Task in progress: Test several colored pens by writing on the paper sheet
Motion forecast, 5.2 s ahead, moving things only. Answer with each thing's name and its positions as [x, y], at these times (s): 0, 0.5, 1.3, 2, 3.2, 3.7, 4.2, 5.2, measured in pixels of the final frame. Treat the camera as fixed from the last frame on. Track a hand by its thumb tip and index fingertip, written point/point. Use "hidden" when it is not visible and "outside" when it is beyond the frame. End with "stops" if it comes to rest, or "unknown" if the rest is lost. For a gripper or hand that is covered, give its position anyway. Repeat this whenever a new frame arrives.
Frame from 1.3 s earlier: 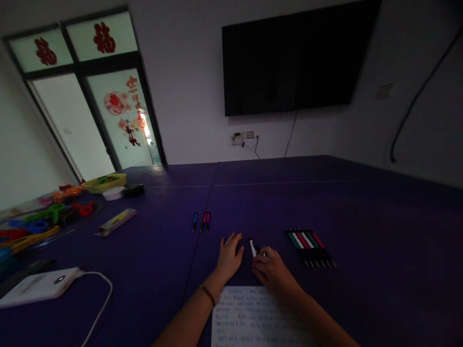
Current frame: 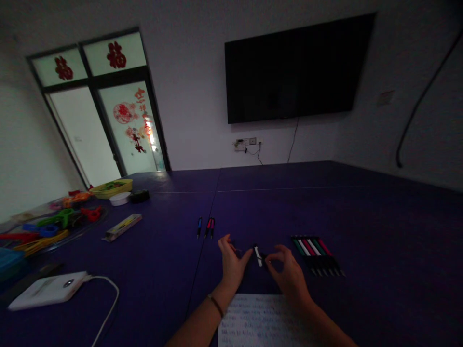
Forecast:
thin pen refill: [234, 248] [244, 246] [230, 246] [231, 246] [230, 245] [230, 245] [231, 246] [221, 241]
left hand: [249, 249]/[231, 236] [251, 250]/[248, 240] [224, 238]/[227, 246] [226, 239]/[229, 246] [226, 239]/[229, 246] [227, 239]/[229, 246] [226, 239]/[229, 246] [215, 240]/[218, 244]
right hand: [269, 261]/[272, 251] [270, 259]/[278, 247] [256, 282]/[251, 264] [255, 281]/[250, 264] [254, 282]/[249, 265] [255, 282]/[249, 263] [255, 278]/[255, 260] [283, 262]/[276, 254]

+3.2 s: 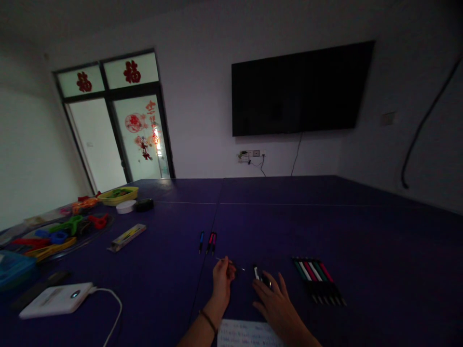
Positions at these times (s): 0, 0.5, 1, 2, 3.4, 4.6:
thin pen refill: [231, 264] [231, 264] [232, 265] [223, 259] [221, 262] [233, 270]
left hand: [228, 257]/[230, 264] [228, 258]/[230, 265] [228, 258]/[230, 265] [217, 257]/[219, 262] [215, 257]/[220, 258] [228, 262]/[232, 265]
right hand: [255, 305]/[250, 286] [255, 304]/[250, 283] [255, 300]/[255, 280] [284, 285]/[277, 275] [269, 289]/[260, 283] [253, 309]/[251, 318]

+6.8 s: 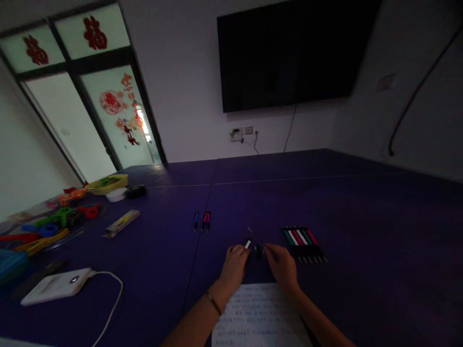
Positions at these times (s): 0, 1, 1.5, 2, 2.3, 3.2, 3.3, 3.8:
white pen barrel: [247, 246] [239, 243] [234, 242] [234, 242] [235, 242] [246, 249] [248, 250] [248, 252]
right hand: [266, 249]/[262, 247] [254, 265]/[250, 259] [252, 261]/[249, 254] [257, 262]/[246, 259] [255, 262]/[246, 264] [259, 253]/[257, 255] [258, 253]/[257, 255] [257, 257]/[254, 253]

